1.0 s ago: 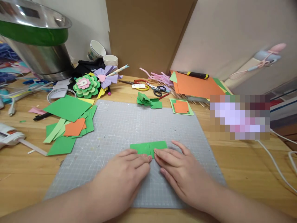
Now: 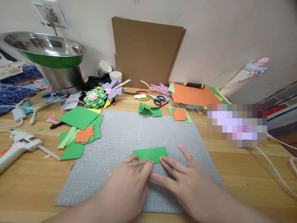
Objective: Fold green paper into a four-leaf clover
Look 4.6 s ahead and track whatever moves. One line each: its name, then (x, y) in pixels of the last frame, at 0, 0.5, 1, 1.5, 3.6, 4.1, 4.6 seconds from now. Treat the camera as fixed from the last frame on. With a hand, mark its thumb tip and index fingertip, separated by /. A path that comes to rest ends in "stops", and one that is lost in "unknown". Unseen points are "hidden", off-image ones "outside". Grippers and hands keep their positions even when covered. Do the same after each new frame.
folded green paper: (150, 155) (150, 156) (150, 156) (150, 156) (153, 154) (147, 147) (154, 155)
left hand: (146, 179)/(156, 172) (137, 184)/(150, 170) (136, 186)/(146, 175) (127, 175)/(140, 168) (153, 161)/(155, 160) (143, 138)/(142, 146) (151, 144)/(150, 151)
right hand: (170, 184)/(150, 172) (168, 182)/(152, 162) (164, 181)/(154, 163) (163, 180)/(154, 163) unknown

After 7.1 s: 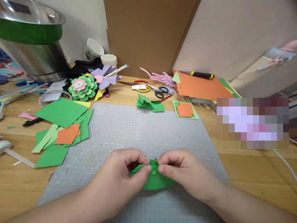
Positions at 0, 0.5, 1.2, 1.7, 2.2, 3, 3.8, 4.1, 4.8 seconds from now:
folded green paper: (153, 178) (154, 179) (157, 182) (161, 197) (164, 205) (156, 187) (151, 163) (148, 173) (149, 174)
left hand: (151, 167)/(147, 176) (152, 167)/(147, 176) (154, 173)/(147, 178) (156, 185)/(149, 187) (158, 198)/(151, 195) (153, 167)/(147, 178) (143, 147)/(137, 158) (143, 165)/(151, 158) (149, 164)/(150, 150)
right hand: (155, 168)/(161, 177) (156, 166)/(165, 178) (155, 167)/(161, 180) (158, 179)/(165, 187) (163, 181)/(177, 196) (154, 177)/(165, 183) (161, 153)/(160, 163) (155, 162)/(154, 171) (157, 163)/(153, 160)

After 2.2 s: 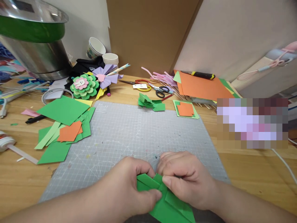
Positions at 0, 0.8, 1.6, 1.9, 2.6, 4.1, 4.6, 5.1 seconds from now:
folded green paper: (164, 201) (157, 184) (152, 160) (149, 170) (149, 171) (146, 177) (151, 174) (151, 176)
left hand: (159, 194)/(151, 191) (153, 164)/(147, 174) (145, 145)/(139, 155) (144, 162)/(152, 156) (150, 161)/(151, 148) (154, 164)/(147, 165) (154, 160)/(151, 165) (155, 160)/(149, 166)
right hand: (164, 178)/(177, 192) (154, 173)/(165, 180) (161, 151)/(161, 161) (156, 159)/(155, 168) (157, 161)/(154, 158) (155, 157)/(153, 146) (157, 158)/(156, 146) (158, 159)/(156, 147)

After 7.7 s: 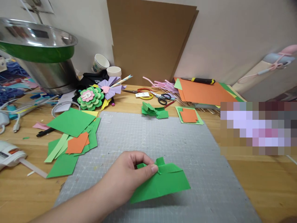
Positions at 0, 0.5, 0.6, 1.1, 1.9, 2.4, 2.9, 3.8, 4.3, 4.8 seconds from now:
folded green paper: (159, 182) (157, 178) (157, 178) (156, 178) (158, 184) (158, 186) (159, 188) (157, 196) (156, 204) (156, 206)
left hand: (159, 166)/(153, 173) (157, 161)/(150, 169) (157, 161)/(150, 169) (158, 164)/(153, 171) (163, 169)/(158, 172) (162, 172)/(156, 179) (163, 173)/(155, 180) (162, 182)/(155, 187) (163, 187)/(154, 189) (163, 181)/(152, 184)

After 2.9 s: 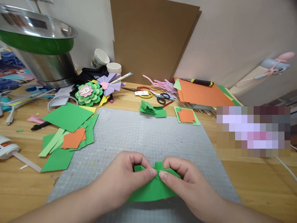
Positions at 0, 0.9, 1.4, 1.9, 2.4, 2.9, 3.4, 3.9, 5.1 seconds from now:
folded green paper: (154, 185) (152, 193) (151, 200) (150, 202) (160, 182) (162, 187) (162, 189) (162, 189) (159, 178)
left hand: (158, 170)/(151, 177) (157, 179)/(150, 184) (158, 184)/(149, 185) (158, 178)/(148, 180) (156, 161)/(148, 168) (161, 176)/(149, 175) (161, 179)/(149, 177) (159, 177)/(146, 182) (154, 166)/(142, 169)
right hand: (158, 171)/(169, 185) (158, 175)/(170, 186) (158, 181)/(171, 190) (159, 175)/(167, 183) (156, 163)/(156, 171) (158, 164)/(163, 175) (153, 173)/(158, 180) (164, 159)/(165, 178) (172, 148)/(166, 149)

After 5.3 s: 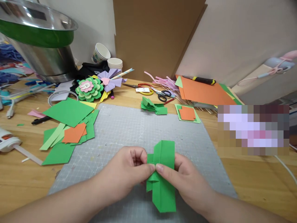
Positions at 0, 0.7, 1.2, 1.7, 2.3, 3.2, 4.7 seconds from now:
folded green paper: (162, 177) (165, 184) (165, 171) (167, 170) (166, 175) (168, 172) (174, 166)
left hand: (158, 167)/(146, 170) (157, 172)/(148, 172) (158, 168)/(150, 172) (158, 166)/(150, 169) (155, 173)/(148, 169) (157, 164)/(150, 170) (163, 164)/(157, 168)
right hand: (156, 165)/(153, 166) (155, 167)/(152, 179) (156, 165)/(154, 167) (154, 166)/(156, 171) (150, 175)/(151, 176) (155, 164)/(160, 170) (161, 159)/(156, 166)

